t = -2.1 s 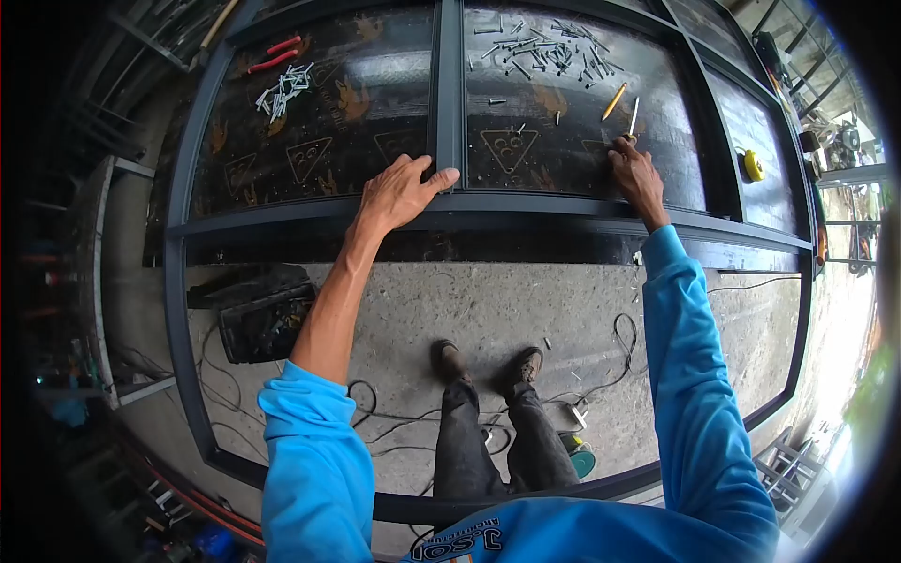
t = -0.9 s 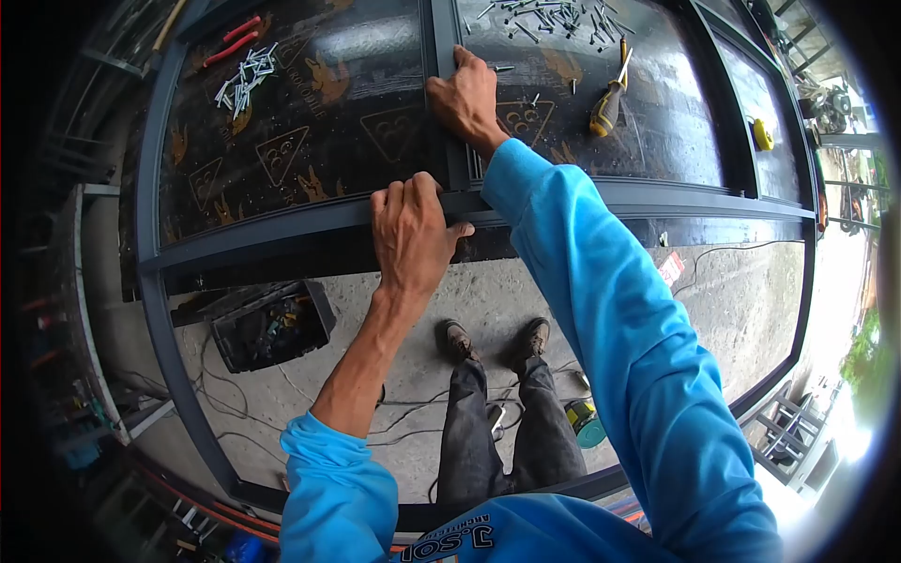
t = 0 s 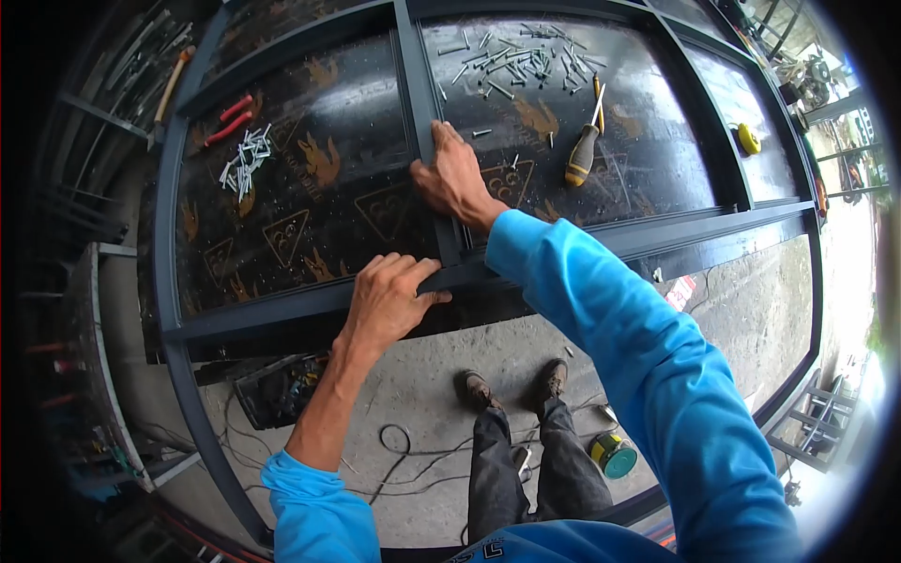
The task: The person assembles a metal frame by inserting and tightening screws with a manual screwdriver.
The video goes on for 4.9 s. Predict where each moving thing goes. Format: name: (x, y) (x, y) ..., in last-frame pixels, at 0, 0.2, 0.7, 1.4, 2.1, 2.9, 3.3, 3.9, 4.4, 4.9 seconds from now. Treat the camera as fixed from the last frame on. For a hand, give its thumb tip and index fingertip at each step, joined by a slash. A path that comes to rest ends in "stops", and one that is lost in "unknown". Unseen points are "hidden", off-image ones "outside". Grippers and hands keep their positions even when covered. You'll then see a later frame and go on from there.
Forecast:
yellow and black screwdriver: (590, 135) (590, 135) (590, 135) (610, 133) (656, 135) (502, 461) (484, 501) (508, 510) (518, 517) (527, 471)
silver screw: (481, 132) (481, 132) (481, 132) (481, 132) (472, 139) (433, 360) (440, 400) (469, 396) (467, 388) (498, 352)
left hand: (443, 301)/(434, 262) (444, 296)/(444, 247) (438, 284)/(448, 243) (441, 288)/(454, 248) (486, 142)/(477, 130) (428, 367)/(440, 359) (439, 402)/(448, 395) (468, 418)/(489, 418) (479, 437)/(515, 441) (501, 182)/(494, 173)
right hand: (420, 159)/(433, 134) (421, 160)/(432, 133) (399, 156)/(424, 134) (590, 156)/(594, 137) (655, 162)/(653, 136) (518, 474)/(511, 453) (498, 512)/(490, 491) (493, 516)/(512, 507) (500, 520)/(524, 514) (514, 482)/(535, 472)

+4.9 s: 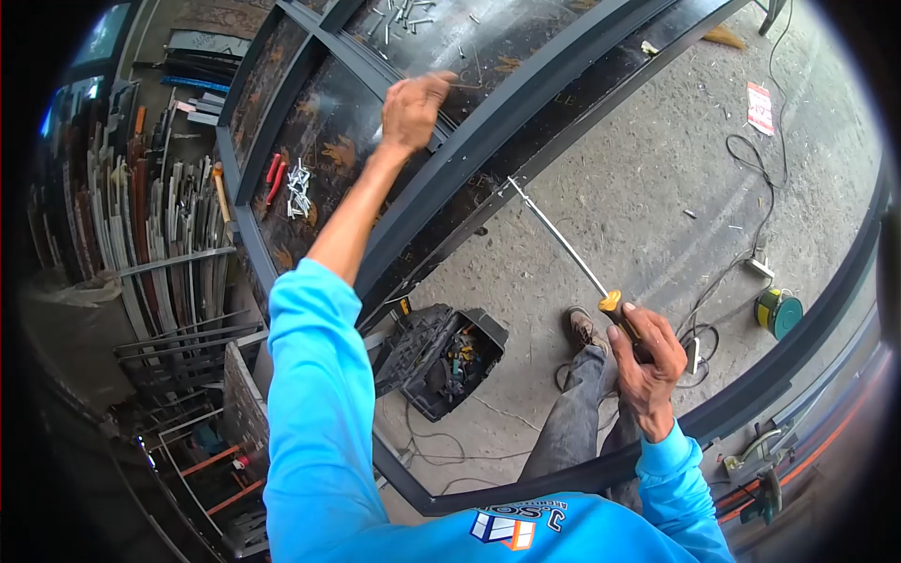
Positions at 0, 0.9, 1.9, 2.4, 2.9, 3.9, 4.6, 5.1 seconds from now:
yellow and black screwdriver: (610, 301) (591, 271) (677, 248) (630, 60) (632, 148) (494, 35) (489, 24) outside
silver screw: (515, 186) (518, 173) (577, 151) outside (460, 34) stops
left hand: (423, 65)/(430, 67) (434, 138)/(430, 169) (442, 165)/(432, 196) (448, 158)/(440, 198) (450, 163)/(434, 157) (463, 192)/(451, 157) (456, 204)/(456, 161) (457, 204)/(452, 164)
right hand: (612, 328)/(626, 304) (592, 293)/(602, 270) (684, 276)/(695, 244) (632, 85)/(636, 51) (617, 178)/(630, 141) (509, 47)/(504, 24) (505, 26)/outside outside

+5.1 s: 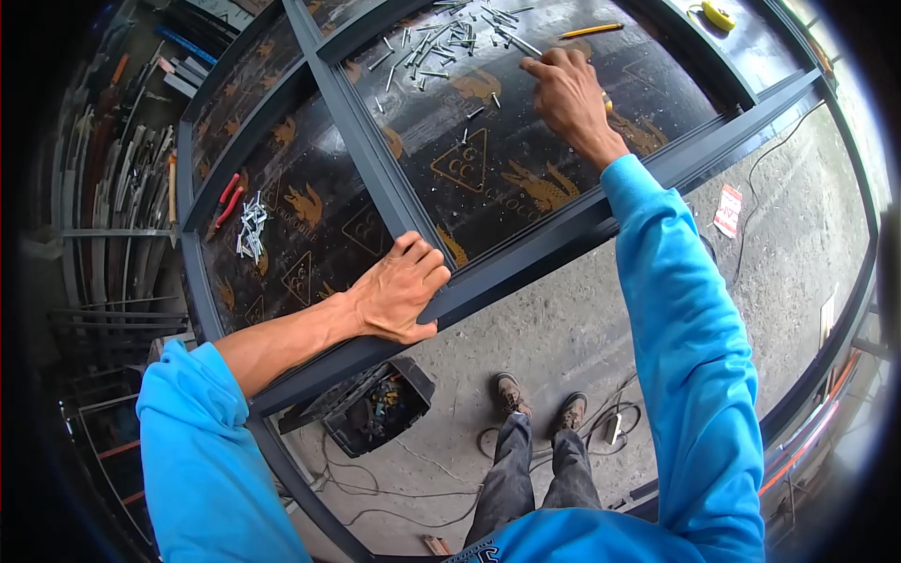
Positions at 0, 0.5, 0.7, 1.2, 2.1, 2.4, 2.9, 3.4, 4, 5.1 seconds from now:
yellow and black screwdriver: (549, 62) (564, 72) stops
silver screw: (496, 100) (496, 100) (496, 100) (488, 169) (468, 329) (466, 337) (454, 342) (451, 329) (447, 312) (443, 309)
left hand: (429, 323)/(433, 280) (428, 327)/(436, 283) (430, 318)/(436, 275) (432, 318)/(437, 271) (418, 317)/(433, 271) (414, 316)/(428, 267) (425, 314)/(424, 252) (414, 268)/(430, 218) (420, 306)/(432, 254) (423, 317)/(436, 276)
right hand: (542, 85)/(523, 59) (495, 90)/(497, 87) (520, 96)/(496, 79) (473, 101)/(477, 104) (473, 343)/(473, 329) (467, 342)/(482, 325) (463, 341)/(471, 333) (459, 346)/(463, 336) (451, 332)/(455, 326) (450, 327)/(453, 321)

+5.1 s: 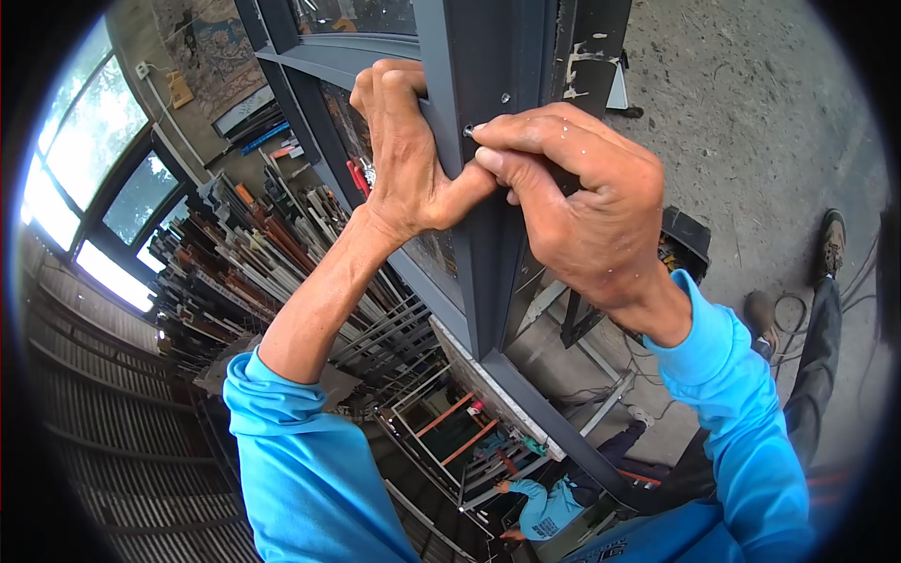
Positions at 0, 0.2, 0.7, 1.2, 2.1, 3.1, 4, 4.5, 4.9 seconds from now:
silver screw: (472, 131) (469, 130) hidden hidden (477, 132) hidden hidden (230, 19) (239, 139)
left hand: (493, 162)/(447, 91) (488, 162)/(445, 90) (482, 161)/(435, 90) (483, 159)/(437, 88) (488, 158)/(446, 90) (517, 162)/(444, 89) (499, 162)/(440, 92) (502, 164)/(437, 85) (487, 162)/(420, 66)
right hand: (504, 153)/(495, 139) (504, 151)/(493, 139) (491, 146)/(479, 134) (490, 143)/(478, 130) (492, 140)/(488, 121) (476, 125)/(480, 113) (494, 154)/(496, 130) (289, 13)/(227, 25) (310, 165)/(314, 160)

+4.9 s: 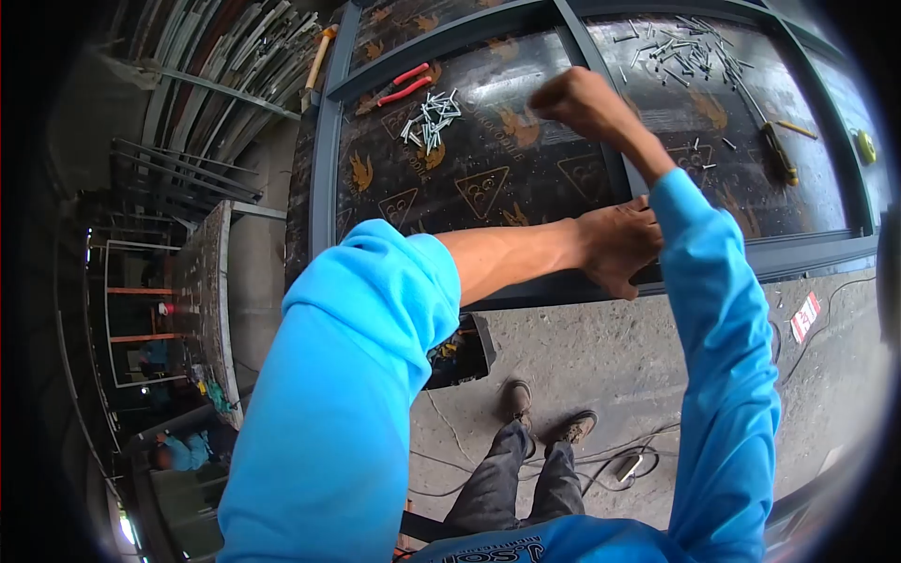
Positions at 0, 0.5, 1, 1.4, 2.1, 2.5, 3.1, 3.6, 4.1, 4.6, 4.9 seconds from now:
silver screw: (650, 195) (560, 133) (494, 98) stops
silver screw: hidden hidden (601, 88) (635, 310) (646, 306) (639, 309) (659, 298) (657, 288) (654, 282) stops
left hand: (633, 287)/(671, 247) (628, 265)/(647, 239) (634, 286)/(654, 255) (620, 279)/(650, 245) (623, 271)/(654, 214) (624, 262)/(650, 206) (622, 264)/(654, 202) (623, 285)/(660, 224) (621, 277)/(655, 215) (619, 276)/(656, 224) (620, 273)/(656, 231)
right hand: (545, 107)/(535, 99) (453, 110)/(456, 111) (613, 107)/(604, 76) (638, 322)/(645, 313) (643, 326)/(648, 319) (634, 329)/(640, 321) (651, 314)/(651, 314) (646, 307)/(651, 307) (646, 295)/(652, 296) stops

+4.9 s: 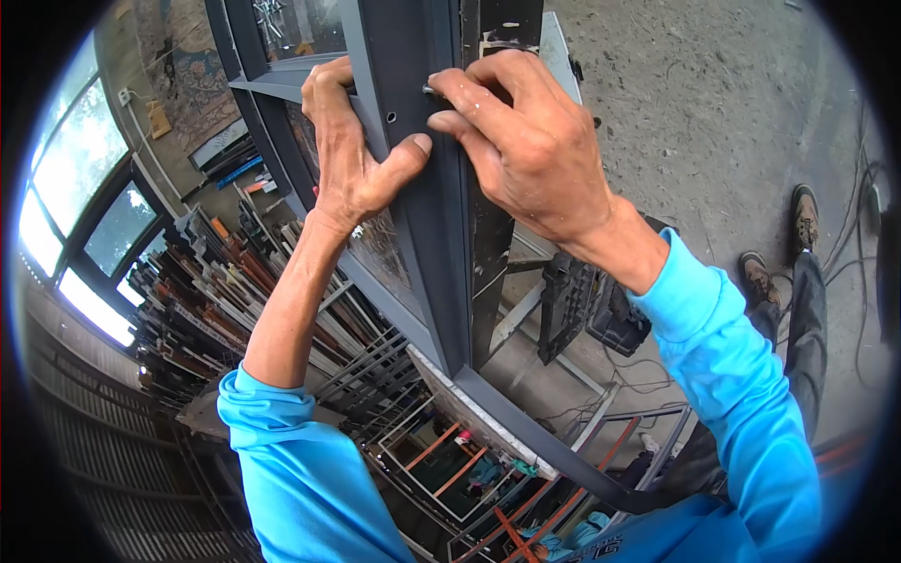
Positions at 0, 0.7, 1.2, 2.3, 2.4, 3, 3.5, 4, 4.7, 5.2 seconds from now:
yellow and black screwdriver: hidden hidden hidden hidden hidden (689, 161) (675, 136) (680, 134) (659, 185) (669, 167)
silver screw: (429, 90) (434, 91) (438, 91) (439, 93) (439, 93) (439, 93) (451, 92) (424, 92) (380, 95) (394, 97)

